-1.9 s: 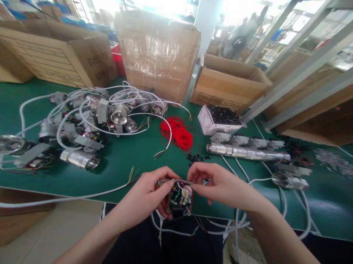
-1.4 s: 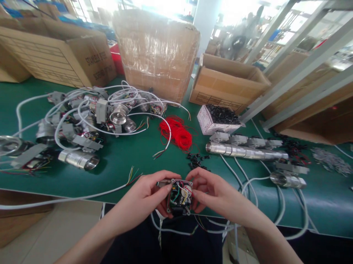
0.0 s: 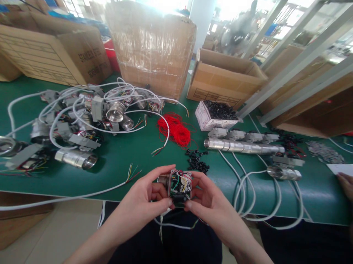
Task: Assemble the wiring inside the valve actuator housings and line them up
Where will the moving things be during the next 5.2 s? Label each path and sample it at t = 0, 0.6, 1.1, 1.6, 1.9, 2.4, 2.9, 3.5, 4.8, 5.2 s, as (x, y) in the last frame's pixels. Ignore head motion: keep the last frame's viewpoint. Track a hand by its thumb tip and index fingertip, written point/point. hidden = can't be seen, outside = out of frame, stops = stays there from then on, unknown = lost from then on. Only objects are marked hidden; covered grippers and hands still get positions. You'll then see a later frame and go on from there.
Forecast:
valve actuator with open wired housing and grey cable: (179, 186) (179, 185) (179, 183) (179, 184) (179, 184) (171, 186) (173, 185) (173, 182) (180, 181) (179, 182)
small black plastic cap: hidden hidden hidden (206, 152) (207, 161) hidden hidden hidden hidden hidden
left hand: (175, 202)/(173, 169) (182, 198)/(177, 170) (182, 198)/(177, 170) (182, 199)/(177, 171) (179, 207)/(178, 167) (170, 180)/(180, 173) (165, 176)/(178, 170) (172, 189)/(177, 167) (177, 197)/(180, 166) (176, 198)/(179, 168)
right hand: (182, 205)/(182, 178) (180, 202)/(181, 179) (199, 181)/(194, 172) (208, 154)/(203, 157) (208, 161)/(203, 160) (179, 185)/(174, 198) (184, 186)/(175, 191) (174, 182)/(177, 195) (199, 199)/(189, 203) (199, 199)/(189, 203)

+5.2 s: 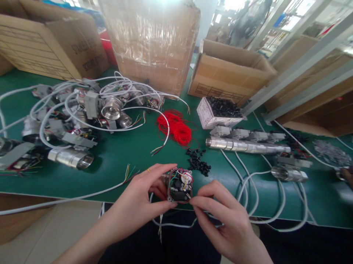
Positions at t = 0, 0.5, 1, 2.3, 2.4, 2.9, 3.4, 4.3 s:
left hand: (176, 202)/(179, 169) (167, 200)/(178, 167) (174, 184)/(179, 174) (172, 203)/(177, 171) (172, 204)/(178, 171) (172, 208)/(178, 169) (175, 204)/(178, 168) (176, 202)/(179, 167)
right hand: (200, 204)/(189, 210) (198, 207)/(186, 213) (197, 210)/(187, 217) (183, 215)/(171, 212) (185, 213)/(174, 212) (196, 200)/(194, 182) (201, 202)/(192, 204) (201, 202)/(193, 202)

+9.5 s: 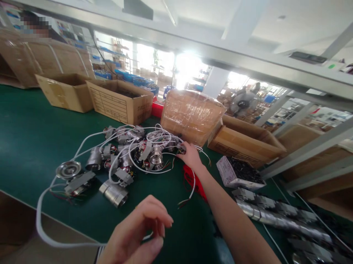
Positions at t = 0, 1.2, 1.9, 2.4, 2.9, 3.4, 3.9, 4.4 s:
valve actuator with open wired housing and grey cable: (181, 148) outside outside (219, 258) outside (219, 259) (218, 262) (222, 260)
left hand: (162, 235)/(169, 229) (187, 261)/outside (198, 249)/(188, 263) outside (177, 242)/(186, 234) outside/(212, 251) outside/(218, 231) outside
right hand: (177, 149)/(180, 145) outside/(205, 240) outside/(201, 253) outside/(218, 238) outside/(212, 242) outside/(211, 238) outside/(219, 237) outside/(219, 241)

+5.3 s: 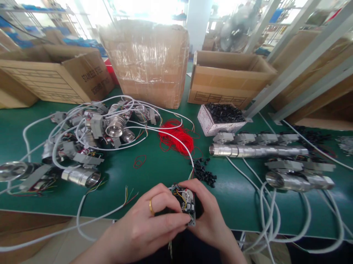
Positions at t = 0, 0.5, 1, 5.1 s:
left hand: (180, 219)/(193, 222) (177, 214)/(192, 222) (174, 220)/(193, 219) (204, 225)/(196, 184)
right hand: (178, 210)/(178, 192) (176, 213)/(178, 194) (176, 214)/(178, 193) (183, 209)/(184, 186)

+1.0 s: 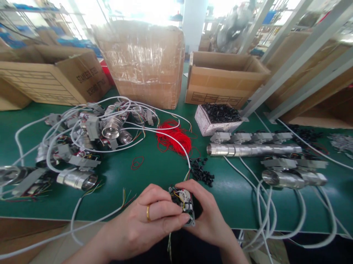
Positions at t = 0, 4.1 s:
left hand: (172, 221)/(191, 219) (202, 225)/(194, 184)
right hand: (174, 214)/(176, 193) (181, 209)/(182, 186)

